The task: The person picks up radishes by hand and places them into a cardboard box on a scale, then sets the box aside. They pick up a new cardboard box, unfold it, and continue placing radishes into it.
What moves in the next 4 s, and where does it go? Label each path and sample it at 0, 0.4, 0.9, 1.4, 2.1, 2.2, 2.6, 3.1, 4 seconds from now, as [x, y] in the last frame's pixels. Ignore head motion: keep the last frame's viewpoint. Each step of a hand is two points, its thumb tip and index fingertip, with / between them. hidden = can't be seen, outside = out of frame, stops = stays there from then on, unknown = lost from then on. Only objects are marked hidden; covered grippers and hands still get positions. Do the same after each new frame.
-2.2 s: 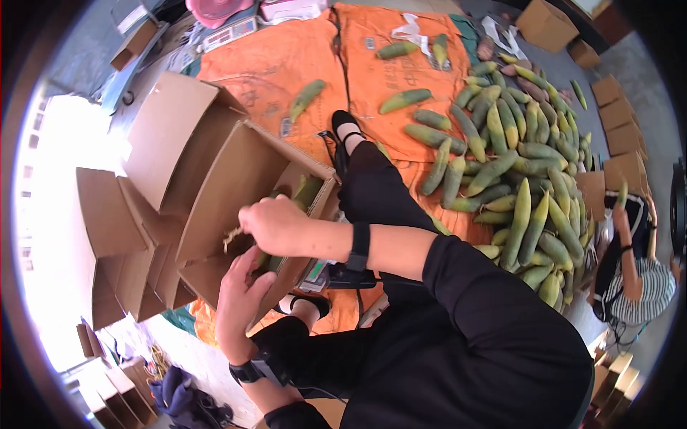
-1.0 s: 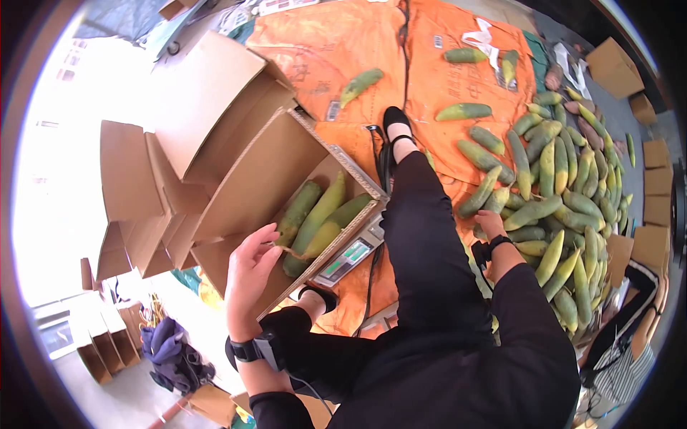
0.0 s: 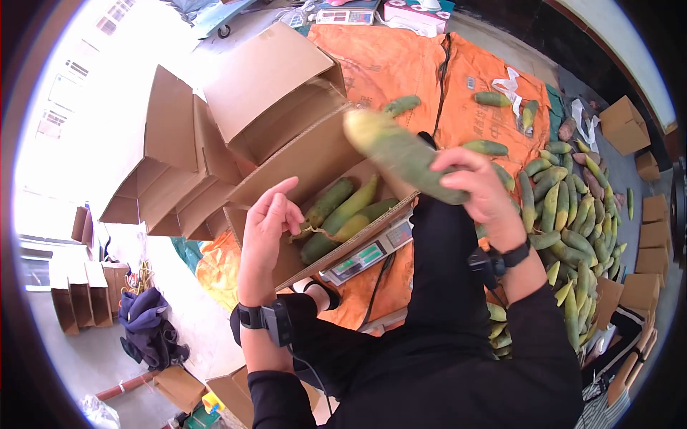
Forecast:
plump pale green radish: [406, 157] [290, 207] [308, 195] [336, 180] stops
tapered green radish with pointed root: hidden hidden hidden hidden hidden hidden [522, 161] [330, 204] [349, 198]
left hand: [282, 194]/[294, 182] [219, 192]/[245, 199] [286, 180]/[301, 192] [320, 204]/[321, 192] [321, 221]/[326, 206] [318, 220]/[323, 206] [307, 220]/[311, 205] [294, 213]/[297, 200] [307, 218]/[308, 204]
right hand: [448, 182]/[436, 168] [356, 210]/[342, 209] [488, 214]/[485, 212] [461, 278]/[471, 265] [472, 267]/[479, 260] [484, 255]/[490, 249] [524, 168]/[530, 149] [326, 212]/[317, 198] [482, 224]/[485, 221]

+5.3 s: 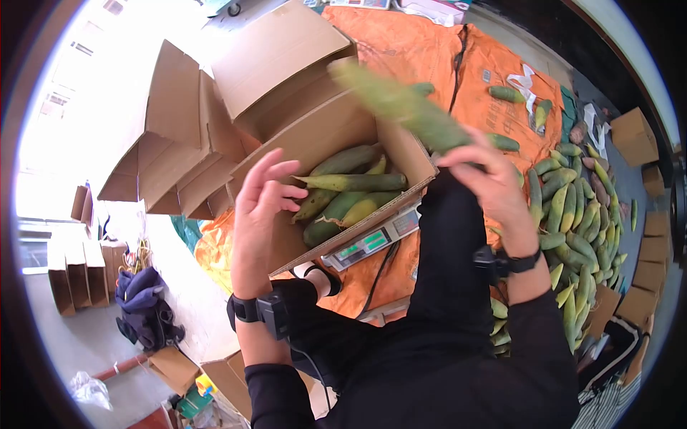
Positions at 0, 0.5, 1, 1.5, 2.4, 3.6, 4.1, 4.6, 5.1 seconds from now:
narrow green radish: [401, 106] [302, 193] [330, 206] [333, 204] [340, 204] stops
long curved yellow-green radish: [552, 305] [552, 305] [552, 305] [551, 285] [547, 238] [331, 170] [346, 180] [345, 172] [337, 176]
thick green radish with yellow tip: [513, 247] [513, 247] [513, 247] [513, 247] [513, 247] [513, 247] [513, 247] [494, 224] hidden
left hand: [279, 179]/[284, 157] [293, 188]/[279, 161] [334, 225]/[340, 201] [325, 218]/[324, 189] [298, 204]/[295, 180] [306, 206]/[292, 177] [300, 203]/[295, 181] [310, 206]/[311, 182] [308, 204]/[307, 179]
right hand: [455, 172]/[446, 165] [356, 202]/[347, 195] [539, 218]/[548, 209] [541, 280]/[558, 275] [558, 227]/[577, 215] [508, 179]/[510, 171] [478, 243]/[491, 234] [465, 235]/[463, 226] [482, 228]/[482, 217]

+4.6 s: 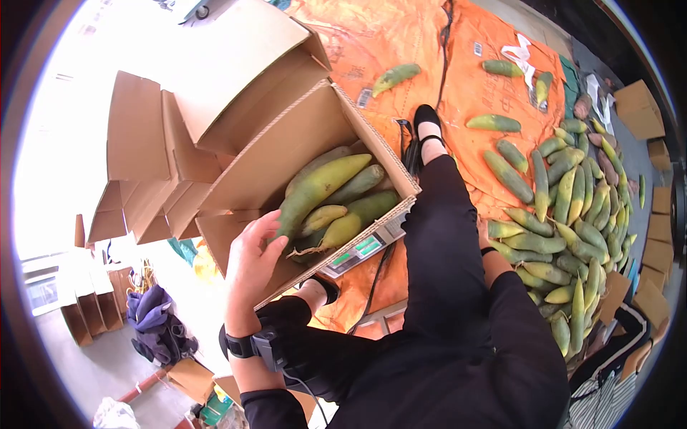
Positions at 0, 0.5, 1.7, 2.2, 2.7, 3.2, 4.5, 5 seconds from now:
long curved yellow-green radish: [318, 190] [310, 196] hidden hidden [305, 197] stops
thick green radish with yellow tip: [496, 228] hidden [309, 222] [318, 205] [324, 212] stops
left hand: [279, 240]/[276, 213] [274, 241]/[270, 213] [292, 267]/[273, 222] [290, 255]/[279, 219] [271, 237]/[267, 210] [274, 226]/[271, 203] [257, 242]/[248, 221] [176, 290]/[159, 272]
right hand: [466, 230]/[463, 221] [484, 225]/[483, 213] [370, 198]/[368, 157] [485, 188]/[485, 179] [494, 263]/[495, 262] [476, 295]/[485, 281] [495, 249]/[486, 248] [434, 140]/[432, 117]

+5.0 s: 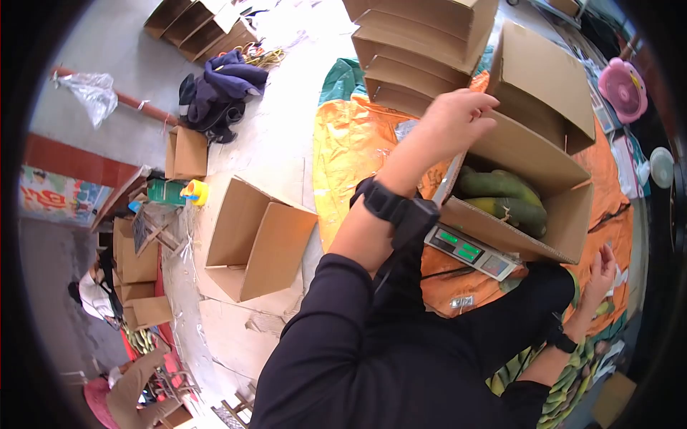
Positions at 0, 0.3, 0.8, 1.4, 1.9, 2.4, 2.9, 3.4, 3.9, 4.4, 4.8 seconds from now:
open cardboard box: [515, 191] [515, 191] [515, 191] [515, 191] [515, 191] [515, 191] [515, 191] [516, 191] [516, 194] [491, 163] [376, 124]
taped cardboard box: [258, 240] [258, 240] [260, 240] [269, 140] outside [600, 46] [578, 60] [568, 66] stops
left hand: [489, 127]/[492, 105] [313, 164]/[304, 145] [269, 260]/[264, 254] [229, 191]/[229, 179] outside [599, 32]/[594, 31] [587, 68]/[583, 68] [490, 139]/[476, 102] [469, 164]/[448, 159] [420, 129]/[407, 125] [283, 124]/[273, 128]
right hand: [598, 255]/[603, 247] [569, 233]/[583, 220] [570, 234]/[581, 226] [569, 237]/[579, 231] [569, 238]/[580, 232] [569, 242]/[581, 233] [569, 241]/[580, 232] [570, 239]/[588, 227] [578, 217]/[583, 223] [573, 185]/[576, 194] [476, 137]/[481, 140]

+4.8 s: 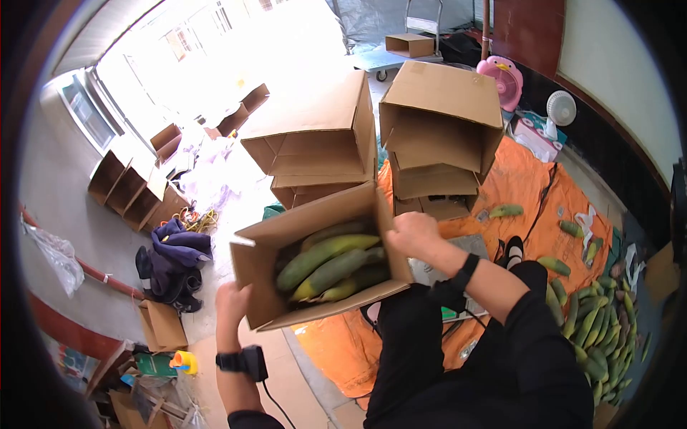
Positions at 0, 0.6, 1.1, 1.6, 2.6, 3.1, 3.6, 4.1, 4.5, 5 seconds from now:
open cardboard box: [320, 257] [282, 394] [299, 397] [320, 401] hidden hidden hidden hidden hidden hidden
taped cardboard box: [440, 118] [440, 118] [440, 118] [440, 118] [444, 111] [457, 131] [489, 211] [457, 259] [446, 258] [455, 255]
left hand: [250, 286]/[243, 291] [238, 420]/[233, 423] unknown
right hand: [395, 234]/[401, 232] [326, 377]/[327, 374] unknown

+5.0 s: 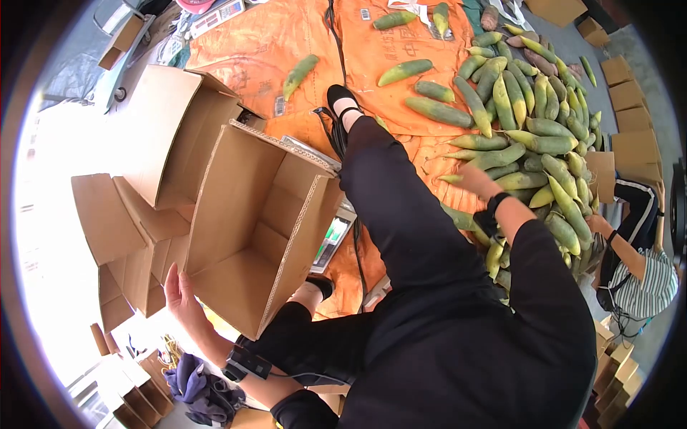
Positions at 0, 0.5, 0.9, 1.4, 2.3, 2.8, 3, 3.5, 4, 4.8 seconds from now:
long curved green radish: [463, 220] [445, 197] [416, 164] [329, 79] [269, 252] [275, 233] [279, 224] [288, 199] stops
left hand: [181, 274]/[176, 265] [190, 268]/[182, 259] [191, 265]/[183, 255] [203, 273]/[163, 260] [266, 284]/[250, 272] [279, 270]/[278, 249] [275, 259]/[270, 239] [287, 267]/[285, 248] [287, 254]/[285, 238] [251, 248]/[200, 209]
right hand: [452, 183]/[457, 178] [453, 215]/[454, 211] [447, 211]/[448, 201] [364, 120]/[342, 66] [293, 142]/[282, 132] [445, 196]/[447, 190] [436, 220]/[438, 209] [402, 203]/[408, 200] [418, 202]/[423, 197] [355, 91]/[352, 68]

